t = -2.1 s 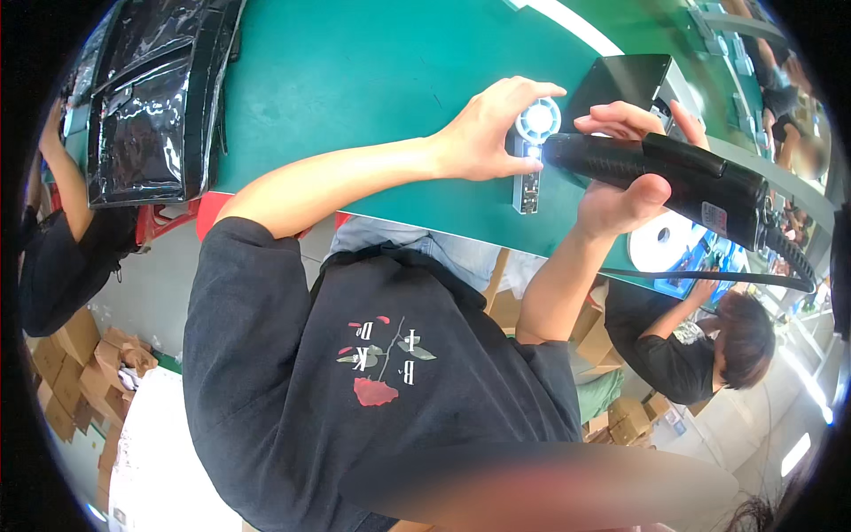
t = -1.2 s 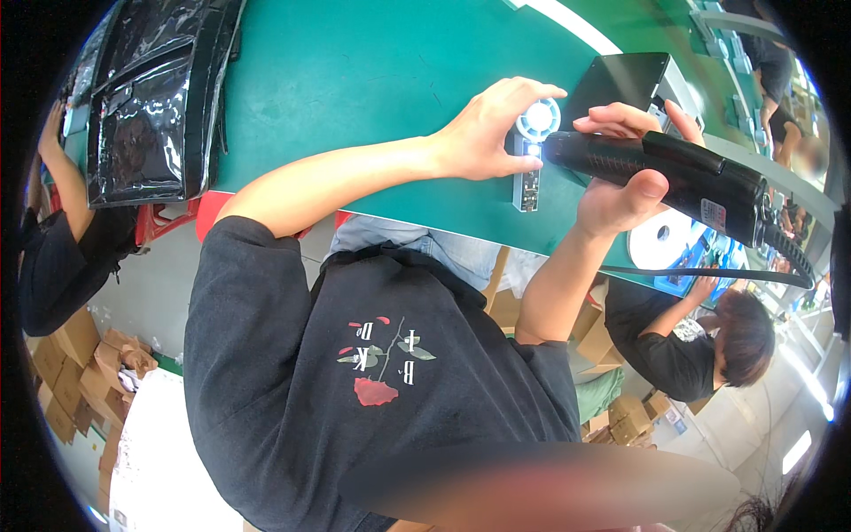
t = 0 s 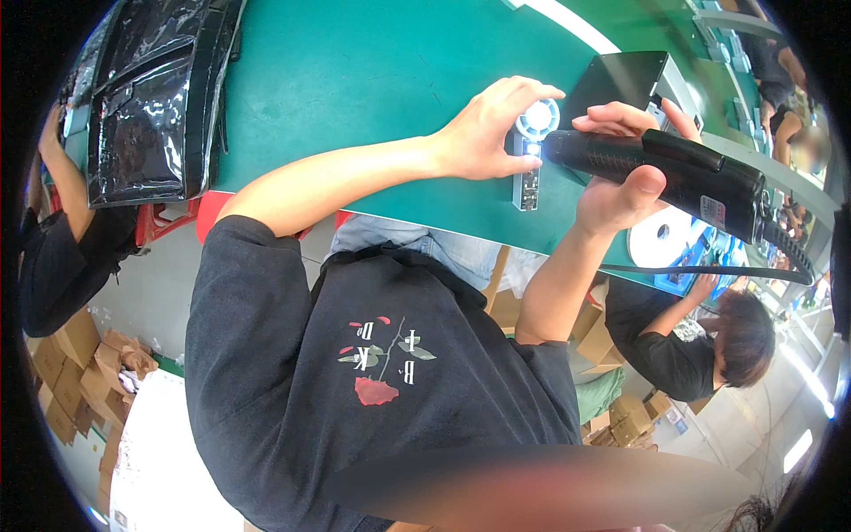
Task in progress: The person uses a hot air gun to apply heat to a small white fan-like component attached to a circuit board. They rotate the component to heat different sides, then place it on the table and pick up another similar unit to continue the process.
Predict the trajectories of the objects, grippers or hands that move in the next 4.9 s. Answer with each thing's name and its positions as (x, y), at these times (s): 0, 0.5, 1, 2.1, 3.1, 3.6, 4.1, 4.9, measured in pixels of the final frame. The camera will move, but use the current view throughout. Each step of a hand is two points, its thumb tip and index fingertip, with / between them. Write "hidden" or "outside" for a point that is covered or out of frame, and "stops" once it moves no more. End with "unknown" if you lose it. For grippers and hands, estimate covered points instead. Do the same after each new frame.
black corded electric screwdriver: (661, 168) (660, 167) (658, 167) (661, 166) (680, 167) (726, 150) (688, 159) (656, 160)
right hand: (653, 177)/(671, 97) (653, 175)/(671, 98) (648, 170)/(671, 99) (648, 169)/(672, 96) (766, 301)/(737, 96) (708, 287)/(724, 73) (689, 299)/(719, 120) (706, 319)/(719, 177)

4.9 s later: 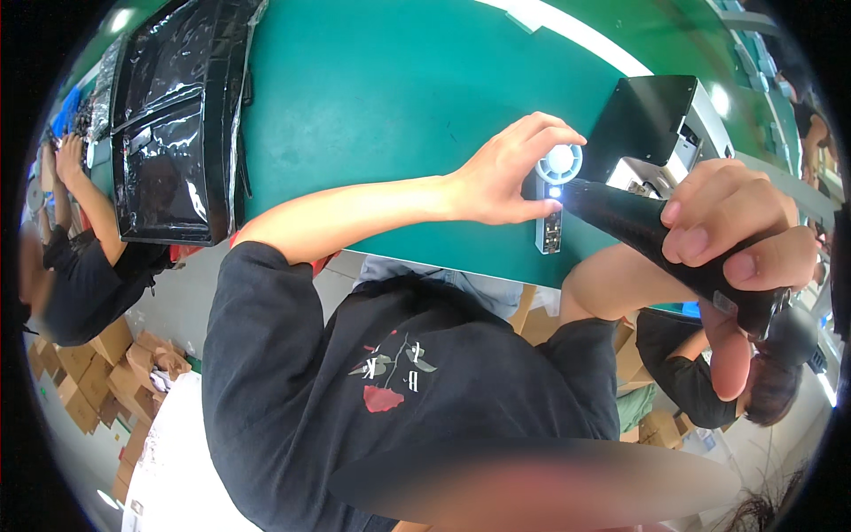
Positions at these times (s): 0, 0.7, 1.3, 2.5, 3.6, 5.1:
black corded electric screwdriver: (672, 239) (676, 249) (675, 248) hidden (703, 265) (731, 290)
right hand: (699, 407)/(736, 272) (691, 414)/(735, 289) (696, 418)/(743, 288) unknown

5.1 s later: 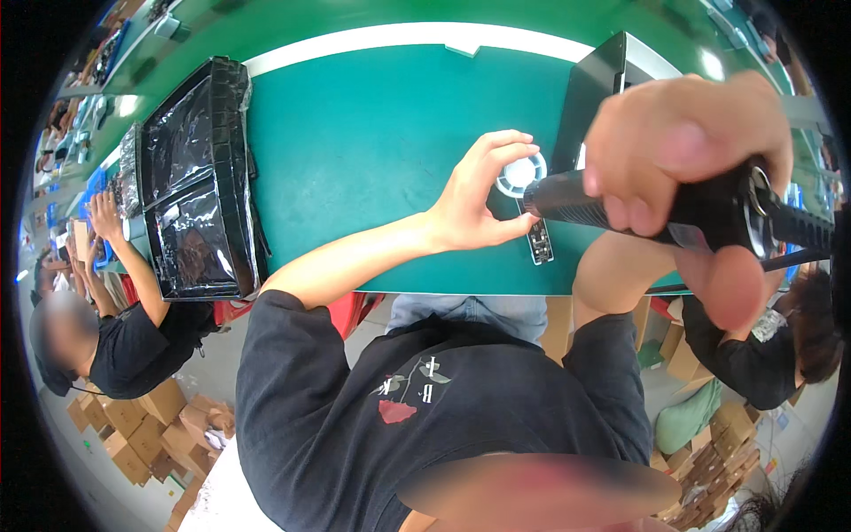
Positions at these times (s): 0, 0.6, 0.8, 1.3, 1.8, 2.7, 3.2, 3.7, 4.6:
light blue handheld fan with exposed circuit board: (527, 197) (512, 180) (498, 160) (488, 155) (496, 159) (515, 201) (490, 154) (91, 411) (469, 51)
black corded electric screwdriver: (658, 206) (714, 205) (718, 213) (715, 207) (655, 148) (602, 63) (625, 59) (618, 44) (595, 45)
left hand: (529, 214)/(535, 151) (525, 178)/(515, 113) (514, 158)/(506, 88) (503, 154)/(499, 95) (500, 178)/(507, 98) (518, 224)/(534, 185) (476, 210)/(456, 141) outside/(137, 519) (473, 66)/(467, 30)

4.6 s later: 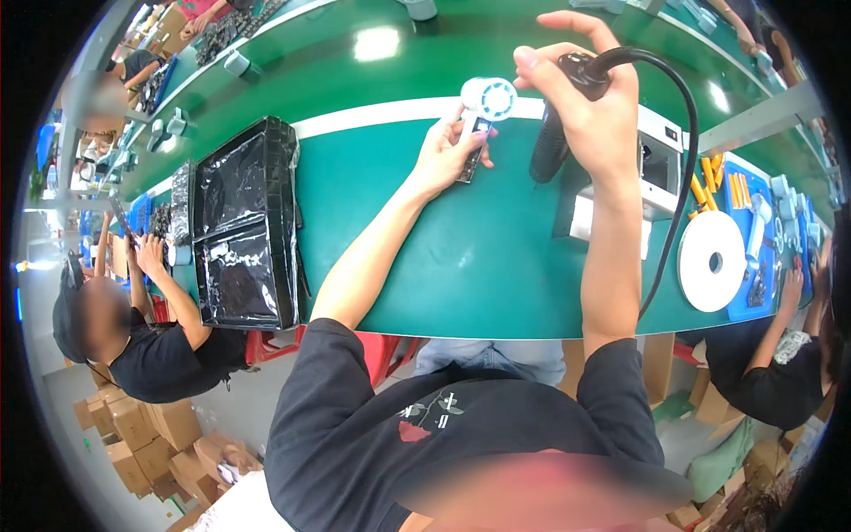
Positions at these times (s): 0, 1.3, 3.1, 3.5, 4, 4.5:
light blue handheld fan with exposed circuit board: (481, 122) (481, 116) (484, 121) (508, 143) stops
black corded electric screwdriver: (565, 109) (549, 119) (622, 67) (629, 93) (607, 86) (606, 86)
left hand: (485, 135)/(480, 103) (483, 126)/(488, 101) (483, 128)/(488, 103) (507, 150)/(512, 125) stops
right hand: (522, 55)/(539, 25) (511, 63)/(524, 29) (697, 70)/(674, 12) (735, 148)/(685, 34) (696, 112)/(644, 22) (695, 108)/(637, 23)

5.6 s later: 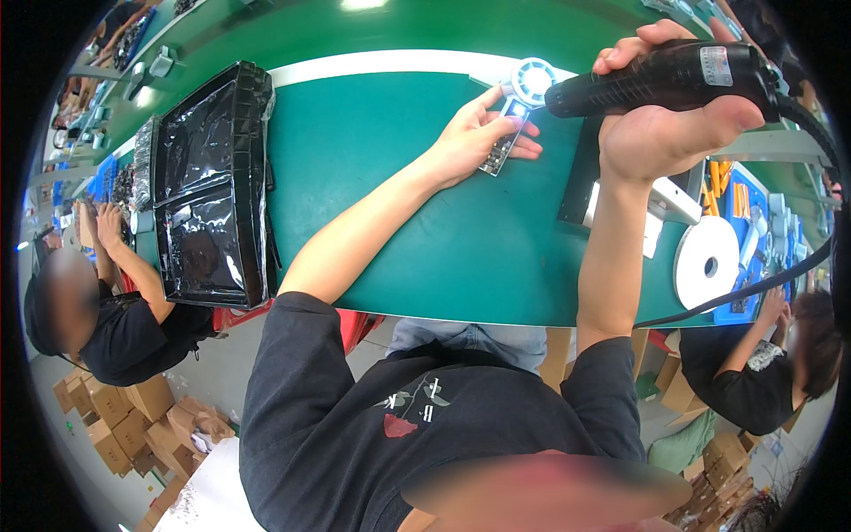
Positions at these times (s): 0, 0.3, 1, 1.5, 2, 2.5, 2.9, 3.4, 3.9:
black corded electric screwdriver: (662, 80) (663, 81) (664, 90) (665, 89) (673, 96) (673, 96) (666, 91) (681, 103) (665, 101)
left hand: (520, 119)/(525, 94) (519, 120)/(525, 91) (518, 121)/(520, 91) (519, 121)/(524, 92) (520, 121)/(522, 92) (514, 126)/(508, 84) (518, 132)/(509, 88) (527, 137)/(523, 95) (526, 134)/(524, 101)
right hand: (765, 150)/(699, 22) (766, 151)/(692, 19) (773, 199)/(683, 18) (765, 196)/(674, 28) (773, 201)/(691, 40) (781, 195)/(697, 37) (777, 180)/(688, 31) (792, 211)/(712, 46) (775, 220)/(701, 48)

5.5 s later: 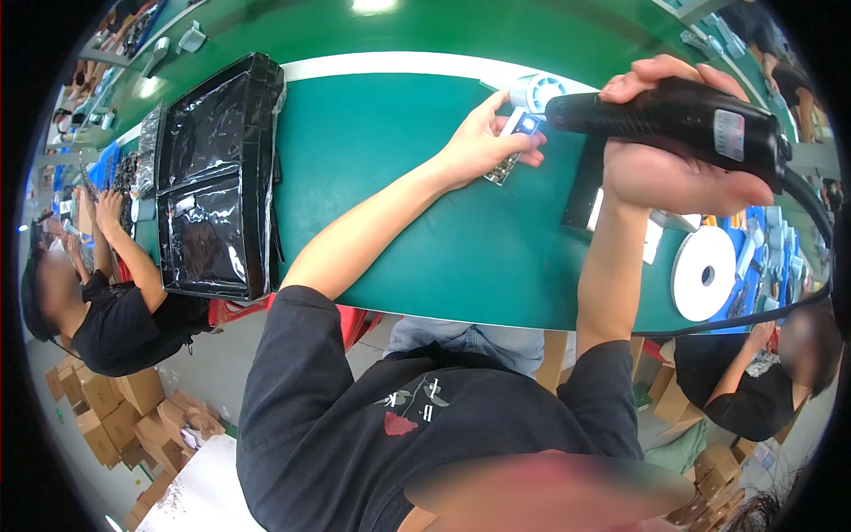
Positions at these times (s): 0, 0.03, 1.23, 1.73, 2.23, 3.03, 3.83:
light blue handheld fan with exposed circuit board: (525, 124) (525, 123) (508, 104) (485, 70) (499, 73) stops
black corded electric screwdriver: (668, 118) (671, 119) (682, 131) (709, 161) (683, 164) stops
left hand: (537, 139)/(534, 106) (537, 138)/(534, 105) (514, 115)/(513, 87) (494, 77)/(503, 63) (511, 89)/(503, 56) (512, 89)/(507, 64) (513, 88)/(498, 55)
right hand: (768, 241)/(707, 70) (771, 242)/(714, 73) (792, 249)/(730, 72) (798, 303)/(772, 107) (790, 299)/(758, 98) (787, 290)/(748, 88) (787, 298)/(749, 95)

